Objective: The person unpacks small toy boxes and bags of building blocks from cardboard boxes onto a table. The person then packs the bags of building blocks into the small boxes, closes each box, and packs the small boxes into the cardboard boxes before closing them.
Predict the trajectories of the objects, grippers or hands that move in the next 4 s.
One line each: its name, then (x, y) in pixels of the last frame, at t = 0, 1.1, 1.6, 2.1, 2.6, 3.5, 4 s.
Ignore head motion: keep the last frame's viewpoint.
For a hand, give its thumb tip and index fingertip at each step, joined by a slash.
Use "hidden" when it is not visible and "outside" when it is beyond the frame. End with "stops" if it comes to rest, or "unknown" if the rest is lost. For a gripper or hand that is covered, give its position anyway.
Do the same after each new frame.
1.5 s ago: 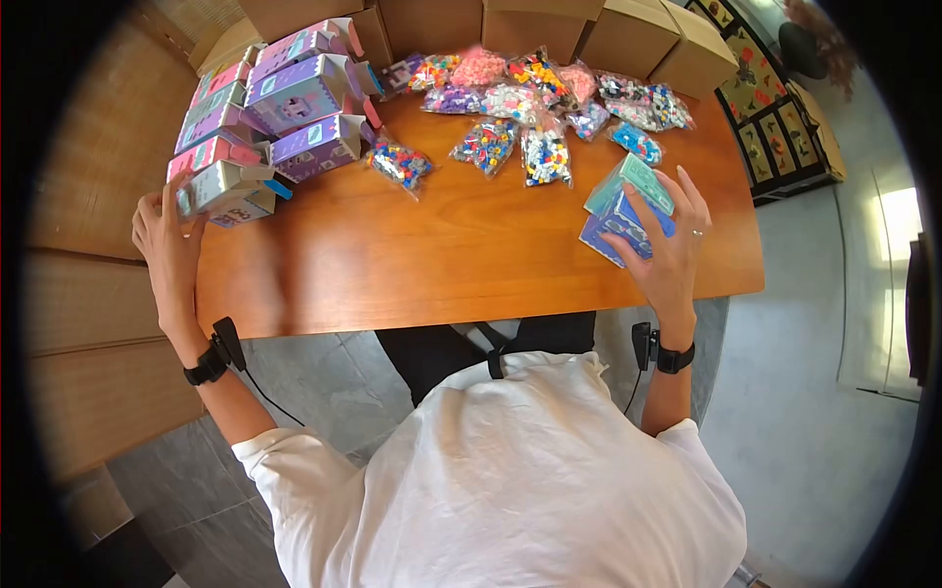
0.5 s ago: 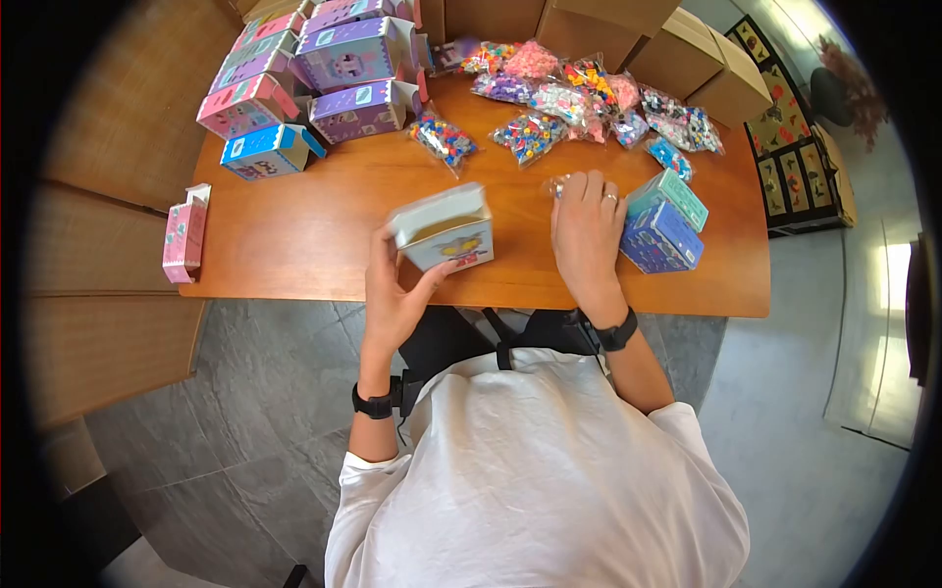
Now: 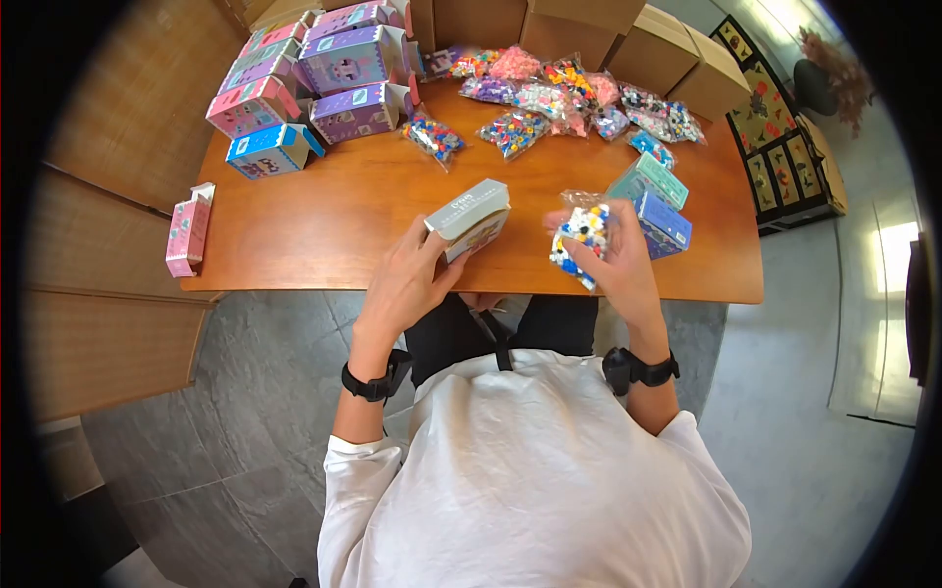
grey toy box: (469, 222) (534, 229) (530, 225) (550, 229) (543, 242) (540, 235) (535, 229)
bag of white, blue and yellow blocks: (581, 240) (573, 278) (565, 262) (564, 278) (593, 244) (544, 239) hidden
left hand: (460, 257)/(455, 223) (514, 282)/(513, 234) (519, 286)/(508, 246) (519, 286)/(518, 246) (530, 283)/(511, 235) (513, 263)/(511, 223) (510, 251)/(491, 216)
right hand: (568, 243)/(579, 209) (564, 296)/(573, 251) (553, 294)/(568, 237) (555, 312)/(560, 255) (584, 267)/(597, 217) (562, 241)/(567, 193) (561, 235)/(547, 209)

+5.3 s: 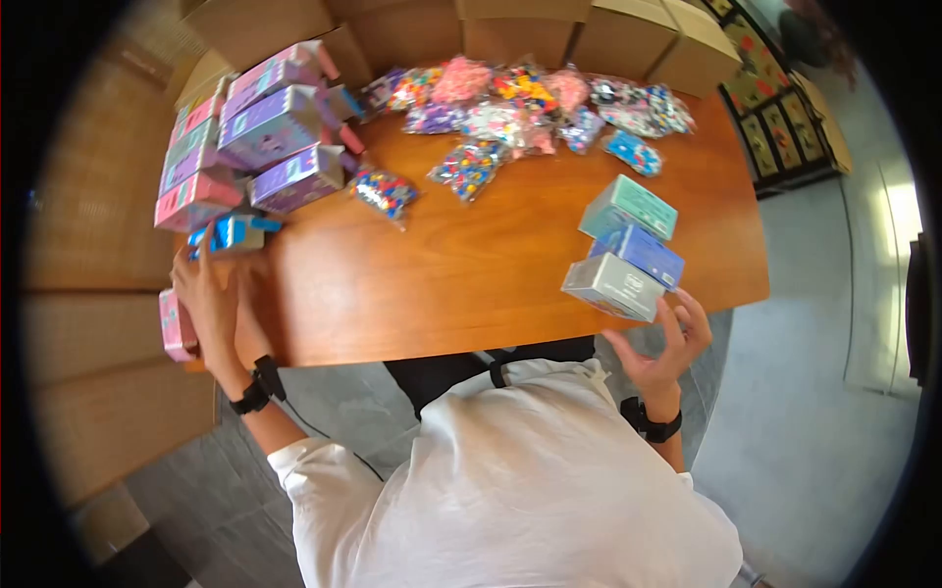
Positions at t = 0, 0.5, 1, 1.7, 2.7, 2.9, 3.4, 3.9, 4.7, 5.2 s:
bright blue toy box: (230, 235) (283, 290) (426, 283) (497, 294) (505, 285) (510, 298) (507, 297) (503, 298) (509, 296) (513, 296)
bag of blue blocks: (633, 151) (633, 151) (656, 163) (487, 360) (504, 294) (503, 306) (504, 304) hidden hidden hidden
left hand: (225, 270)/(207, 228) (288, 309)/(256, 292) (433, 313)/(410, 282) (482, 326)/(443, 285) (489, 323)/(475, 285) (486, 324)/(480, 300) (490, 319)/(480, 290) (498, 320)/(453, 290) (499, 323)/(493, 295) (500, 315)/(506, 287)
right hand: (610, 324)/(663, 299) (732, 223)/(729, 210) (656, 174)/(663, 161) (515, 368)/(485, 337) (551, 289)/(549, 249) (556, 291)/(562, 238) (531, 297)/(519, 254) (521, 319)/(496, 283) (550, 327)/(539, 272) (581, 356)/(582, 331)

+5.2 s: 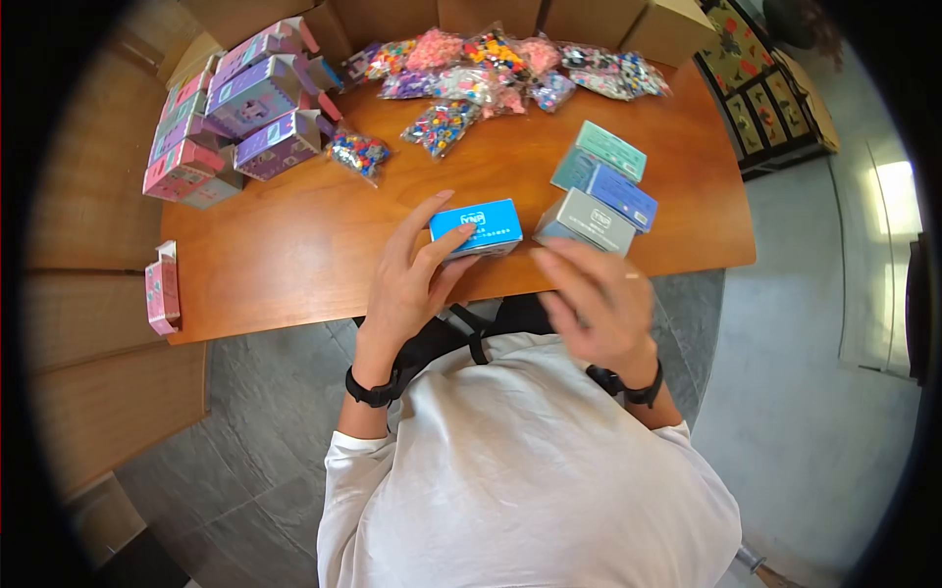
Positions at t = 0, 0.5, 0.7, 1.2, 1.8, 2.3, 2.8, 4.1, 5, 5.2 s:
grey toy box: (587, 225) (587, 225) (587, 225) (587, 225) (572, 257) (561, 265) (562, 232) hidden hidden hidden
bright blue toy box: (475, 229) (475, 229) (473, 238) (540, 276) (543, 279) (547, 304) (492, 257) hidden outside outside
indigo toy box: (620, 197) (620, 197) (620, 197) (620, 197) (597, 211) (558, 214) (566, 127) hidden hidden hidden
left hand: (467, 258)/(469, 221) (469, 267)/(460, 214) (465, 268)/(435, 213) (512, 289)/(515, 243) (552, 296)/(536, 212) (530, 352)/(540, 220) (480, 361)/(460, 201) unknown
right hand: (549, 290)/(544, 253) (561, 288)/(571, 248) (673, 276)/(690, 256) (614, 275)/(660, 215) (567, 310)/(618, 209) (556, 355)/(564, 211) (592, 328)/(610, 152) unknown

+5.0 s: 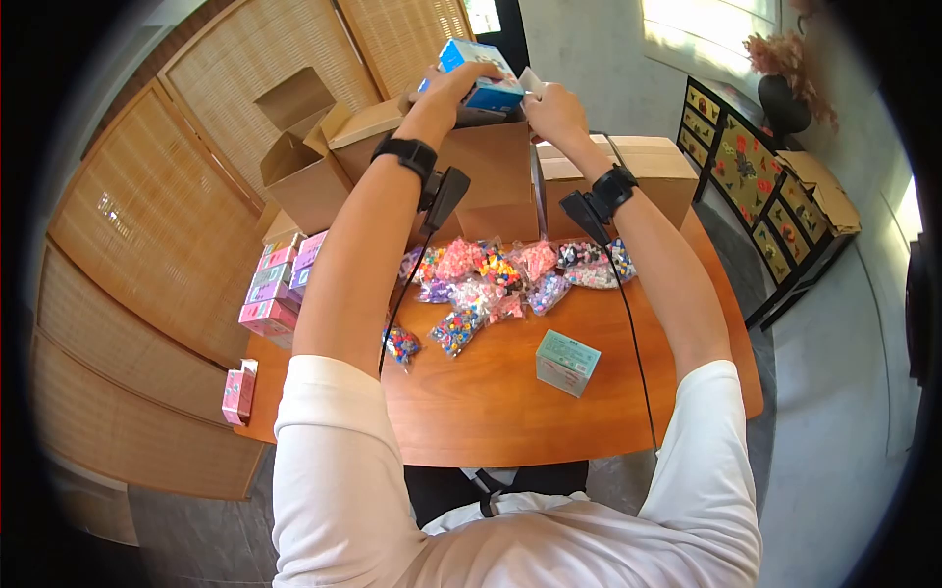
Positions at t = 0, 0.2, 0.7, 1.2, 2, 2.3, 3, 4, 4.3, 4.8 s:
bright blue toy box: (483, 76) (483, 82) (493, 91) (484, 115) hidden hidden hidden hidden hidden hidden
mint green toy box: (567, 362) (567, 362) (567, 362) (567, 362) (560, 363) (499, 183) (455, 124) (598, 99) (598, 99) hidden
brown cardboard box: (486, 154) (486, 154) (486, 154) (486, 154) (486, 154) (486, 154) (478, 149) (597, 139) stops
left hand: (485, 72)/(471, 75) (497, 89)/(484, 84) (504, 109)/(455, 68) (504, 131)/(488, 123) (445, 142)/(445, 119) (429, 162)/(434, 133) (443, 183)/(441, 140) (589, 131)/(581, 99) (588, 133)/(580, 111) (587, 141)/(576, 108)
right hand: (527, 94)/(533, 106) (533, 92)/(529, 107) (527, 91)/(535, 103) (510, 97)/(522, 104) (553, 370)/(555, 325) (517, 128)/(515, 105) (514, 80)/(535, 74) (627, 99)/(628, 81) (612, 89)/(625, 73) (631, 86)/(619, 71)

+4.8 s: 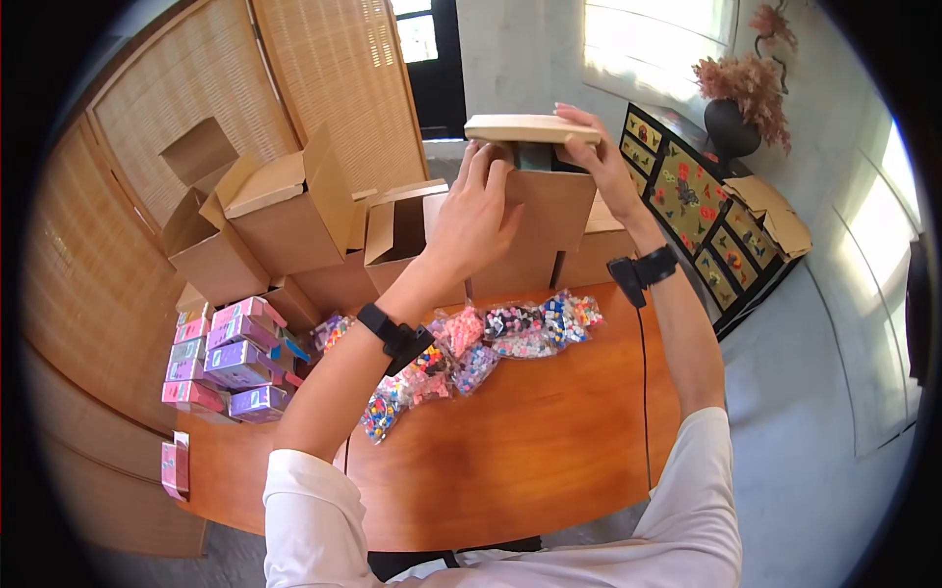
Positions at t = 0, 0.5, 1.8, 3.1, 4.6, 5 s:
brown cardboard box: (533, 191) (533, 188) (500, 279) stops
purple toy box: (259, 403) (259, 403) (259, 403) (245, 415) (424, 473) (424, 495)
bag of grey, red, blue and yellow blocks: (324, 424) (324, 424) (324, 424) (324, 424) (428, 474) (363, 461)
left hand: (517, 204)/(506, 164) (506, 169)/(483, 146) (175, 474)/(146, 460) (249, 440)/(226, 415) (420, 495)/(398, 458) (415, 494)/(401, 435)
right hand: (575, 136)/(561, 115) (565, 163)/(562, 140) (445, 420)/(435, 391) (419, 419)/(408, 418) (434, 470)/(401, 429) (347, 488)/(343, 447)

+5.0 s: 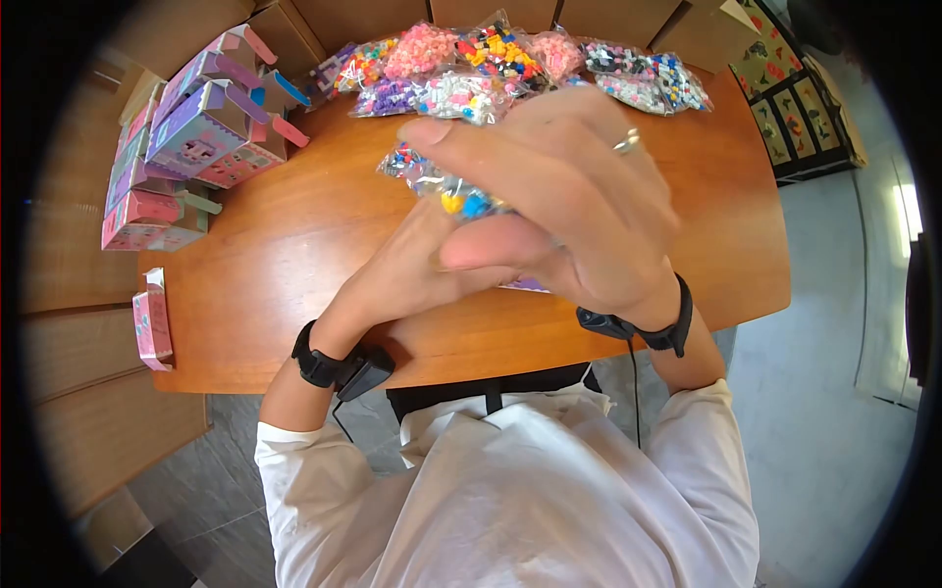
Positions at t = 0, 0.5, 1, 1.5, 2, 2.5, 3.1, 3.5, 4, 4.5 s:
purple toy box: (525, 282) (519, 202) (506, 194) (520, 195) (520, 201) (514, 200) (540, 193) stops
bag of grey, red, blue and yellow blocks: (465, 194) (541, 170) (555, 208) (513, 194) (522, 206) hidden hidden hidden hidden hidden
lavender toy box with cartoon picture: (202, 129) (202, 129) (202, 129) (202, 129) (202, 129) (202, 129) (200, 122) (201, 128) (433, 299) (530, 296)
bag of lavender, white and blue blocks: (573, 98) (573, 98) (573, 98) (573, 98) (573, 98) (573, 98) (573, 98) (573, 98) (564, 110) (750, 127)
left hand: (515, 281)/(494, 172) (494, 242)/(457, 166) (486, 244)/(458, 176) (482, 242)/(445, 152) (476, 230)/(475, 187) (482, 232)/(461, 154) (192, 141)/(200, 79) (182, 144)/(183, 93) (447, 349)/(324, 302) (502, 346)/(504, 311)
right hand: (443, 258)/(447, 133) (528, 208)/(525, 129) (565, 235)/(563, 149) (571, 154)/(570, 76) (542, 197)/(521, 160) (528, 230)/(493, 191) (553, 208)/(539, 126) (731, 92)/(689, 64) (603, 129)/(578, 91) (785, 160)/(753, 127)

